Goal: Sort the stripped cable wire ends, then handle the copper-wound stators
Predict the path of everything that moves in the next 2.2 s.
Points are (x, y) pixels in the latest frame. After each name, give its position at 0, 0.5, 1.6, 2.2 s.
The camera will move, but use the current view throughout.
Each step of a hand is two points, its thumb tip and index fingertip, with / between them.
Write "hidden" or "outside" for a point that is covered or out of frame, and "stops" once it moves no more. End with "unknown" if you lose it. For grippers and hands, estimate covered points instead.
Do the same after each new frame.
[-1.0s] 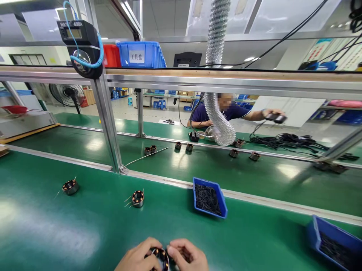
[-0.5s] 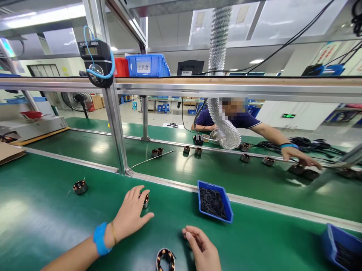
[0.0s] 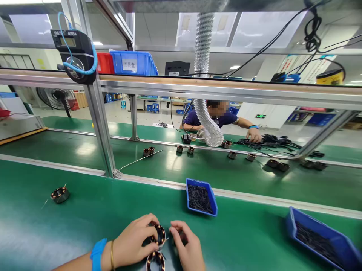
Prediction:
left hand: (156, 248)/(158, 247) (157, 248)/(159, 247) (154, 252)/(159, 249) (153, 258)/(157, 256)
right hand: (171, 227)/(170, 226) (171, 233)/(170, 233) (179, 239)/(172, 231) (161, 246)/(162, 242)

